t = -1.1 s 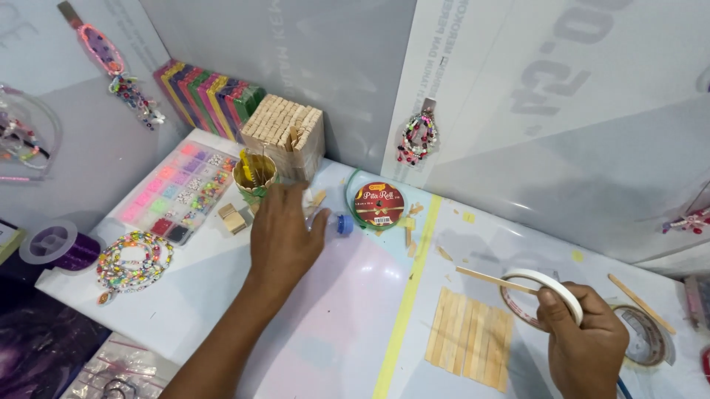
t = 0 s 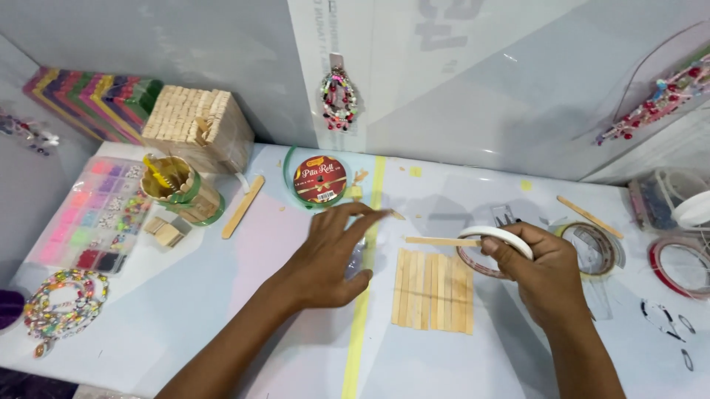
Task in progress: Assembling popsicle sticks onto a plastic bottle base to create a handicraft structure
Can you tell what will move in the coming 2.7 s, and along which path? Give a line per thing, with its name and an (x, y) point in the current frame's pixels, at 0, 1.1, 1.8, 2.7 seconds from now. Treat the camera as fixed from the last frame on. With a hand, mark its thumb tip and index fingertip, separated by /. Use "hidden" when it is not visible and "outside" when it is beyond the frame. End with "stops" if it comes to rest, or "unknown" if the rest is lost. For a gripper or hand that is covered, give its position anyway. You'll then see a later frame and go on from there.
clear plastic bottle piece with blue cap: (356, 250) (402, 241) (392, 232) (395, 235)
white tape roll: (494, 250) (468, 264) (491, 254) (421, 310)
wooden popsicle stick: (444, 242) (419, 265) (422, 254) (422, 255)
left hand: (366, 281)/(382, 220) (390, 276)/(379, 230) (380, 266)/(363, 226) (383, 265)/(366, 230)
right hand: (484, 246)/(484, 245) (447, 265)/(448, 260) (472, 258)/(484, 235) (418, 263)/(413, 262)

